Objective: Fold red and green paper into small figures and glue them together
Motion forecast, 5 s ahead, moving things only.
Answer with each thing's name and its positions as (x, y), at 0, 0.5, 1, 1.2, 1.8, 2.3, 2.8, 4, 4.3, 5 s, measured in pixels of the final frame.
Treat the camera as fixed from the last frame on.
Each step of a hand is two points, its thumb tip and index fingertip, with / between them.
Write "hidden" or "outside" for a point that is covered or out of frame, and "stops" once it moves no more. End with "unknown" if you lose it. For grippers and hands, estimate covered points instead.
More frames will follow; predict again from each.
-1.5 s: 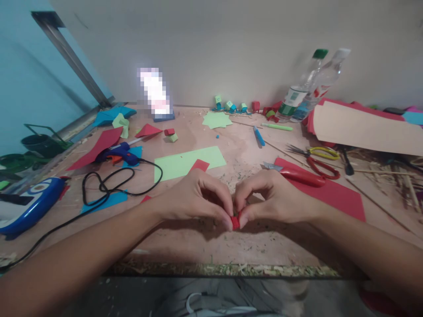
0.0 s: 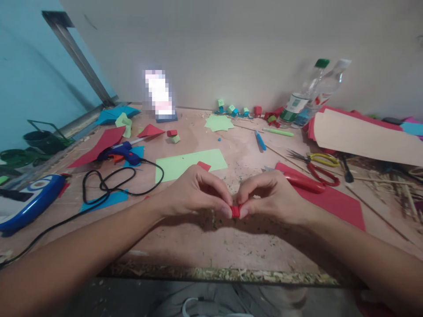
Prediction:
small folded red paper strip: (236, 211) (233, 179) (231, 175) (230, 174) (235, 177) (237, 186) (238, 191) (236, 180) (236, 175) (235, 179)
left hand: (235, 215)/(232, 208) (236, 186)/(235, 183) (230, 181)/(235, 182) (231, 179)/(235, 181) (233, 174)/(233, 176) (238, 190)/(238, 189) (240, 192)/(243, 200) (238, 187)/(233, 178) (237, 182)/(233, 170) (239, 188)/(232, 177)
right hand: (233, 215)/(241, 209) (233, 183)/(237, 188) (233, 182)/(233, 187) (234, 181)/(232, 186) (236, 181)/(238, 179) (230, 196)/(239, 188) (235, 195)/(241, 198) (235, 186)/(238, 178) (234, 187)/(233, 172) (233, 187)/(233, 180)

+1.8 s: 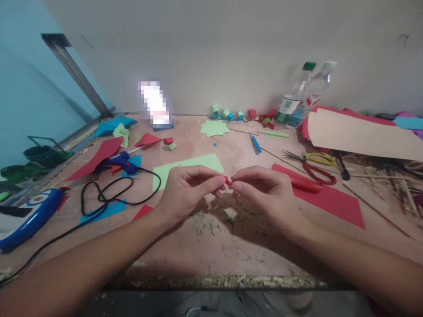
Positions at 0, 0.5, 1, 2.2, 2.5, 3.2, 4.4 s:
small folded red paper strip: (227, 181) (230, 191) (231, 196) (229, 184) (229, 180) stops
left hand: (226, 179)/(226, 180) (231, 194)/(232, 194) (233, 196)/(236, 205) (231, 191)/(227, 183) (230, 186)/(226, 174) (233, 192)/(225, 182) (226, 184)/(225, 180)
right hand: (228, 185)/(231, 183) (223, 201)/(232, 192) (228, 200)/(234, 202) (228, 190)/(231, 182) (227, 192)/(226, 177) (226, 191)/(227, 184) (225, 187)/(226, 181)

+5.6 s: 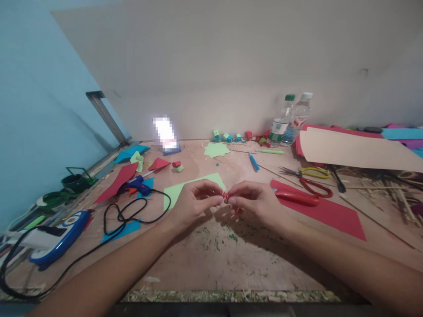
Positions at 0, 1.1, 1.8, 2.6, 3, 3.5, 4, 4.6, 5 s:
small folded red paper strip: (225, 196) (224, 197) (226, 197) (224, 196) (225, 197) (226, 200) (226, 204) (219, 191) (224, 198)
left hand: (225, 198)/(221, 194) (227, 200)/(222, 194) (229, 202)/(222, 196) (229, 200)/(223, 196) (229, 201)/(222, 196) (230, 204)/(224, 199) (233, 211)/(224, 203) (219, 192)/(216, 186) (227, 200)/(222, 195)
right hand: (225, 201)/(227, 198) (227, 203)/(227, 203) (228, 201)/(228, 203) (230, 202)/(224, 205) (229, 199)/(227, 205) (227, 203)/(229, 206) (225, 206)/(229, 207) (226, 203)/(223, 193) (224, 206)/(219, 196)

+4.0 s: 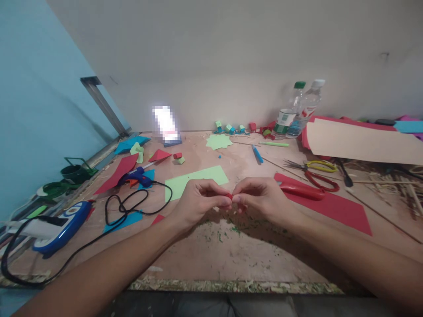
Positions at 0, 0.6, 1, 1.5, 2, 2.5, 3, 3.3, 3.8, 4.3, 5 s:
small folded red paper strip: (230, 197) (222, 184) (228, 191) (229, 191) (230, 190) (234, 187) (240, 181) (239, 182) (237, 180) (235, 186) (232, 194)
red paper cube: (177, 156) (177, 156) (177, 156) (177, 156) (177, 156) (178, 154) (224, 190) (227, 191) hidden hidden hidden
left hand: (238, 204)/(229, 196) (223, 185)/(220, 179) (231, 194)/(226, 189) (229, 190)/(227, 188) (233, 190)/(229, 187) (185, 151)/(182, 147) (223, 195)/(228, 185) (241, 193)/(236, 189) (235, 190)/(238, 190) (233, 192)/(243, 179) (232, 197)/(232, 198)
right hand: (229, 199)/(233, 200) (231, 196)/(226, 186) (228, 200)/(223, 189) (228, 198)/(226, 189) (228, 193)/(228, 189) (232, 192)/(235, 189) (239, 184)/(236, 178) (238, 182)/(234, 170) (236, 187)/(233, 173) (234, 193)/(232, 184) (233, 196)/(231, 199)

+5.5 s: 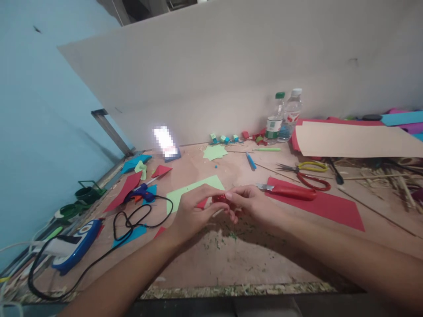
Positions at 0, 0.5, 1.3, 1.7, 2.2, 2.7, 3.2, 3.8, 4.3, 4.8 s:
small folded red paper strip: (223, 196) (222, 195) (215, 188) (148, 230) (96, 268) hidden hidden hidden (126, 220) (154, 257)
blue hot glue gun: (141, 191) (141, 191) (141, 191) (141, 191) (138, 185) (153, 173) (162, 182) (180, 171) (181, 140) (246, 197)
red paper sheet: (125, 190) (125, 190) (125, 190) (125, 190) (125, 190) (125, 190) (134, 174) (138, 189) (127, 196) (127, 196)
left hand: (226, 201)/(226, 198) (224, 197)/(224, 201) (222, 192)/(221, 193) (154, 232)/(158, 232) (97, 267)/(109, 266) (118, 224)/(129, 222) (104, 182)/(106, 182) (116, 173)/(112, 172) (130, 215)/(134, 215) (149, 261)/(165, 253)

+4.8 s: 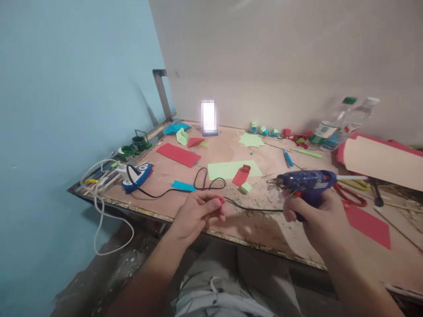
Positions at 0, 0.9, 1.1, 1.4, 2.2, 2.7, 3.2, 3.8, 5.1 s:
small folded red paper strip: (221, 201) (229, 206) (229, 206) (229, 206) (229, 207) (231, 210) (233, 228) (229, 212) (254, 174)
red paper cube: (246, 168) (246, 168) (246, 168) (246, 168) (246, 168) (246, 168) hidden hidden (263, 176)
blue hot glue gun: (306, 183) (274, 200) (273, 199) (272, 199) (273, 200) (276, 202) (221, 135) (190, 149) (212, 154)
left hand: (227, 200)/(222, 202) (232, 203)/(230, 207) (232, 205)/(231, 208) (231, 204)/(231, 208) (231, 205)/(229, 211) (233, 207)/(232, 212) (238, 227)/(232, 231) (234, 212)/(228, 219) (261, 170)/(254, 176)
right hand: (279, 197)/(288, 205) (267, 211)/(275, 217) (268, 210)/(274, 216) (268, 211)/(273, 215) (267, 209)/(273, 215) (266, 207)/(267, 204) (213, 149)/(218, 148) (189, 143)/(191, 143) (261, 178)/(261, 173)

